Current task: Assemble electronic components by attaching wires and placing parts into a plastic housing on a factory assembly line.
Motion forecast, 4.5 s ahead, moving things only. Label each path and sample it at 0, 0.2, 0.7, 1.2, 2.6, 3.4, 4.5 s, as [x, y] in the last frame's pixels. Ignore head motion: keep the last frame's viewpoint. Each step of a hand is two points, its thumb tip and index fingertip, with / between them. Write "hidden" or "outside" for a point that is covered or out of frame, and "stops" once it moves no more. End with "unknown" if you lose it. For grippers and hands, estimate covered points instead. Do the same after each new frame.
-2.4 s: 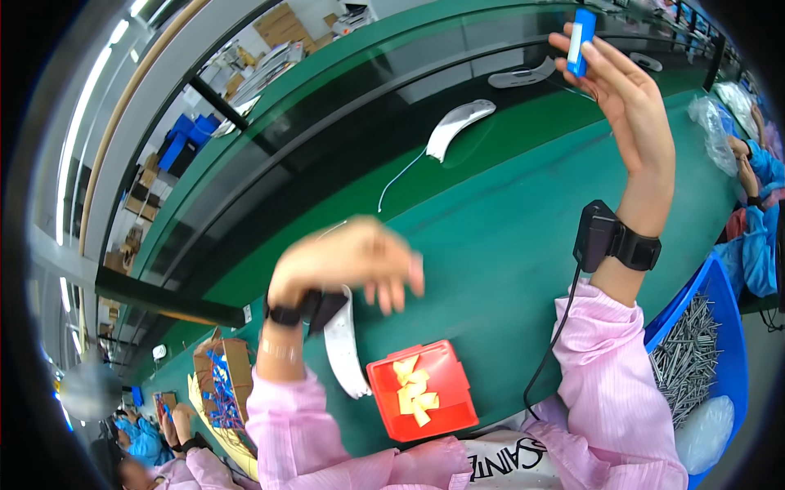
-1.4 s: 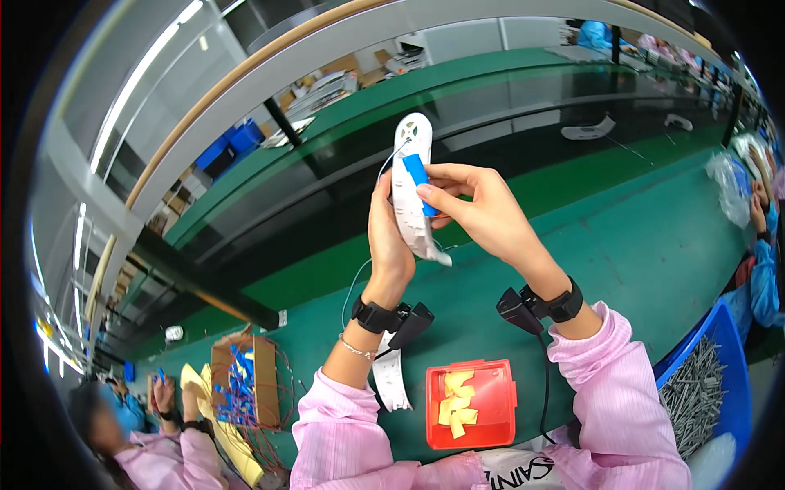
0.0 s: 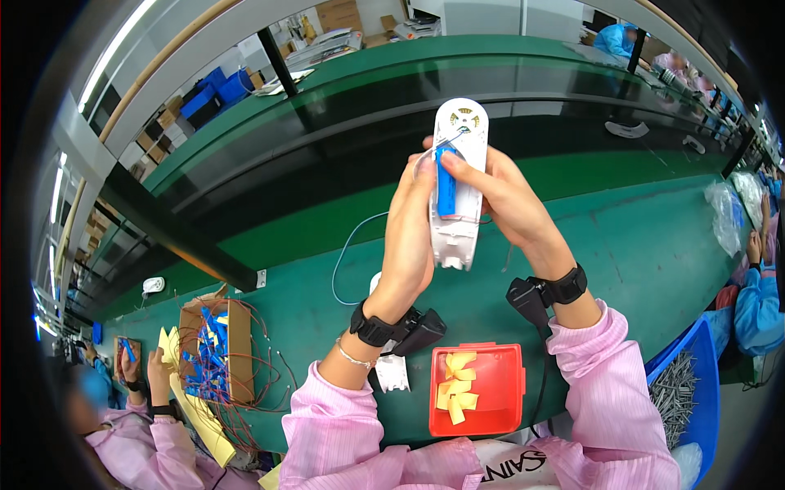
blue battery with wires: [446, 183] [452, 176] [318, 198] hidden hidden hidden hidden
white plastic housing: [460, 184] [473, 170] [334, 196] [487, 139] stops
left hand: [430, 162]/[441, 148] [464, 183]/[447, 159] [309, 190]/[318, 185] [337, 199]/[348, 200] [413, 196]/[411, 186] [404, 198]/[398, 189] [402, 195]/[400, 187]
right hand: [447, 157]/[431, 150] [457, 150]/[446, 135] [515, 115]/[502, 102] [514, 122]/[492, 121] [432, 191]/[411, 163] [424, 208]/[412, 173] [424, 207]/[414, 175]

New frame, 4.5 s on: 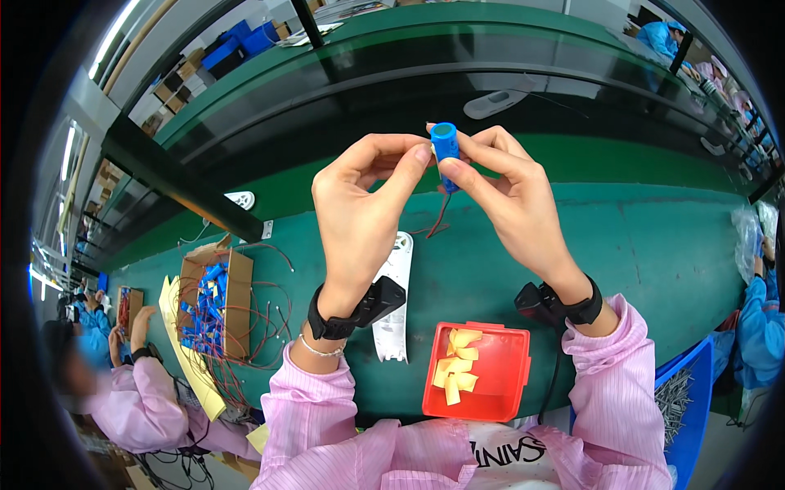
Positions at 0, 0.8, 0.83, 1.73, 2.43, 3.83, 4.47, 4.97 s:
blue battery with wires: [446, 153] [450, 149] [450, 150] [447, 153] [444, 142] [459, 122] [457, 130] [442, 127]
white plastic housing: [239, 200] [239, 200] [239, 200] [239, 200] [239, 200] [450, 94] [469, 103] [462, 114]
left hand: [424, 152]/[423, 143] [430, 153]/[429, 144] [430, 153]/[428, 144] [430, 156]/[423, 152] [421, 144]/[425, 140] [421, 114]/[432, 94] [435, 146]/[456, 106] [435, 134]/[443, 107]
right hand: [448, 169]/[440, 132] [453, 164]/[445, 124] [452, 165]/[444, 123] [449, 170]/[444, 132] [462, 162]/[442, 139] [474, 146]/[472, 117] [469, 156]/[470, 124] [482, 144]/[483, 105]

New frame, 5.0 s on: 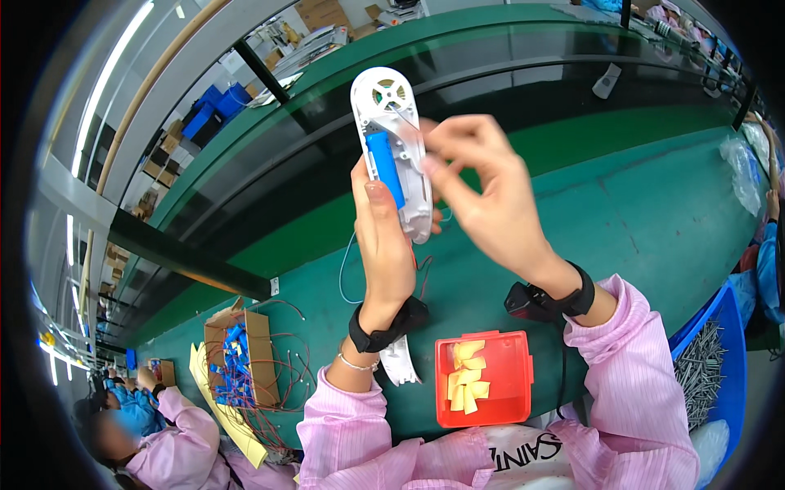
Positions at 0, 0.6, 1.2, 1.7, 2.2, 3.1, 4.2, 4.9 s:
blue battery with wires: [385, 169] [344, 143] hidden hidden hidden hidden hidden hidden
white plastic housing: [396, 153] [357, 160] [295, 204] stops
blue battery with wires: hidden hidden hidden hidden [238, 255] [404, 190] [400, 199] [400, 184]
yellow adhesive backing paper: hidden hidden hidden hidden [241, 250] hidden hidden [381, 195]
left hand: [374, 180]/[385, 148] [341, 152]/[355, 156] [294, 215]/[304, 225] [237, 342]/[235, 328] [209, 265]/[218, 247] [382, 193]/[379, 186] [378, 199]/[374, 194] [349, 194]/[362, 190]
right hand: [423, 174]/[417, 136] [445, 155]/[448, 116] [492, 112]/[464, 94] [472, 128]/[447, 120] [405, 214]/[391, 211] [412, 191]/[393, 162] [407, 206]/[394, 176] [426, 198]/[401, 193]

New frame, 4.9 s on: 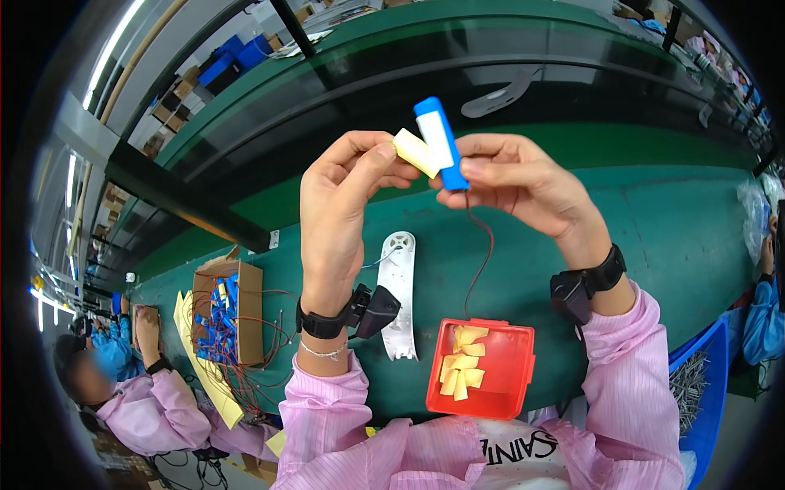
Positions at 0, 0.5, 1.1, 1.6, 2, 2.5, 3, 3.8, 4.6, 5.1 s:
blue battery with wires: [440, 145] [550, 56] [593, 44] [432, 171] [426, 173] [419, 182] [421, 184] [416, 184] [417, 179] [403, 182]
white plastic housing: [397, 294] [397, 294] [419, 288] [411, 161] [401, 165] [401, 168] [397, 170] [399, 169] [398, 170] [388, 170]
left hand: [383, 145]/[396, 144] [497, 339]/[483, 323] [423, 253]/[401, 250] [378, 136]/[402, 128] [372, 138]/[395, 122] [373, 148]/[396, 124] [369, 151]/[393, 126] [371, 152]/[393, 129] [375, 154]/[391, 127] [358, 158]/[380, 130]
right hand: [469, 163]/[437, 154] [573, 75]/[540, 63] [610, 68]/[578, 49] [448, 192]/[438, 178] [445, 198]/[440, 168] [442, 198]/[437, 178] [446, 200]/[437, 180] [450, 202]/[439, 183] [462, 208]/[445, 179] [439, 216]/[428, 189]

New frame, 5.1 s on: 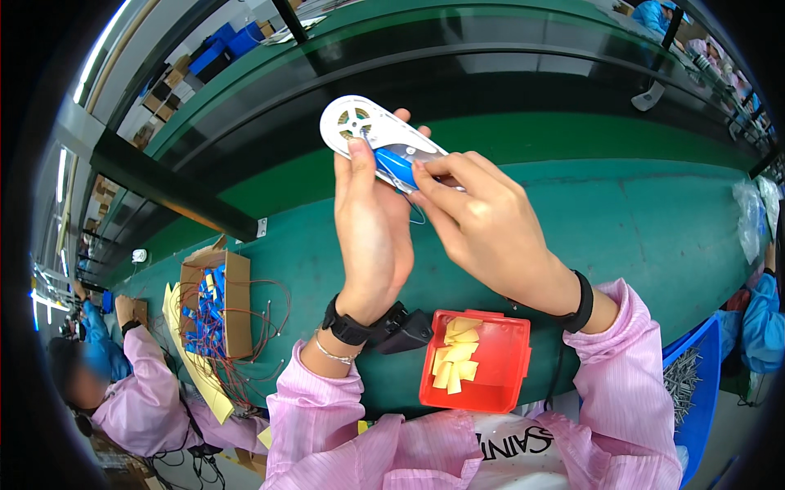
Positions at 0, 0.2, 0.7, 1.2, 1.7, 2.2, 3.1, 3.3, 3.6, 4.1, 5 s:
blue battery with wires: [397, 167] [407, 156] [420, 155] [358, 119] hidden hidden hidden hidden hidden hidden hidden
white plastic housing: [388, 145] [387, 134] [397, 131] [352, 118] [616, 62] stops
blue battery with wires: hidden hidden hidden hidden hidden hidden [438, 129] [454, 119] [447, 149] [446, 157] [437, 158]
yellow adhesive backing paper: hidden hidden hidden hidden hidden hidden [434, 128] [446, 119] hidden hidden [420, 154]
left hand: [351, 141]/[375, 112] [340, 132]/[370, 99] [365, 132]/[381, 108] [317, 133]/[338, 134] [344, 167]/[335, 170] [223, 260]/[227, 270] [330, 121]/[346, 145] [358, 117]/[367, 110] [422, 158]/[419, 145] [414, 162]/[410, 149] [403, 144]/[415, 144]
right hand: [435, 202]/[424, 174] [434, 187]/[427, 146] [445, 181]/[438, 141] [472, 133]/[462, 91] [491, 121]/[479, 103] [534, 87]/[516, 68] [450, 143]/[439, 116] [462, 134]/[449, 106] [444, 167]/[439, 139] [442, 176]/[439, 133] [436, 171]/[414, 126]

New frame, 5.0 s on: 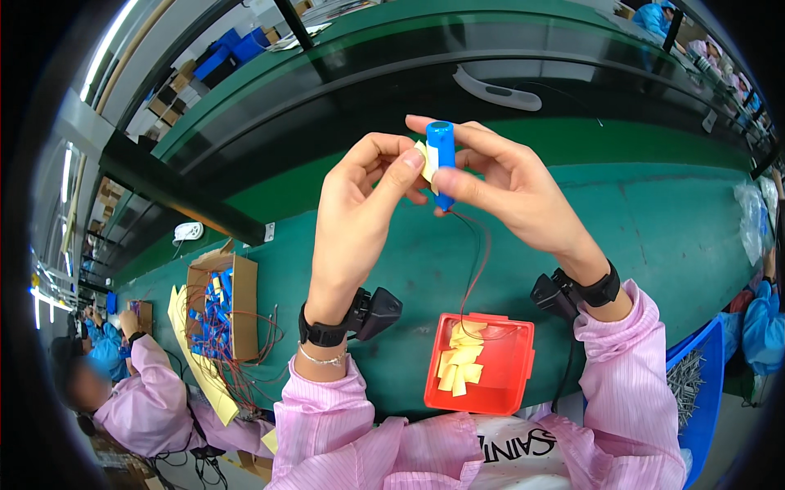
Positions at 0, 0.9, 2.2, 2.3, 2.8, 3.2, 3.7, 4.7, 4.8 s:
blue battery with wires: [442, 164] [544, 62] [504, 90] [498, 92] [461, 117] [448, 152] [442, 150] [451, 157] [450, 157]
white plastic housing: [188, 230] [188, 230] [249, 158] [254, 148] [407, 123] [430, 128] [432, 132] [437, 139] [435, 139]
yellow adhesive backing paper: [426, 160] [481, 326] hidden hidden hidden hidden hidden hidden hidden
left hand: [409, 151]/[420, 151] [493, 328]/[481, 311] [248, 168]/[246, 174] [249, 163]/[247, 169] [385, 77]/[376, 101] [404, 73]/[397, 106] stops
right hand: [441, 177]/[420, 134] [569, 89]/[539, 72] [522, 121]/[506, 99] [513, 123]/[497, 103] [487, 147]/[474, 113] [483, 160]/[468, 137] [478, 162]/[463, 137] [466, 180]/[472, 155] [466, 178]/[471, 152]

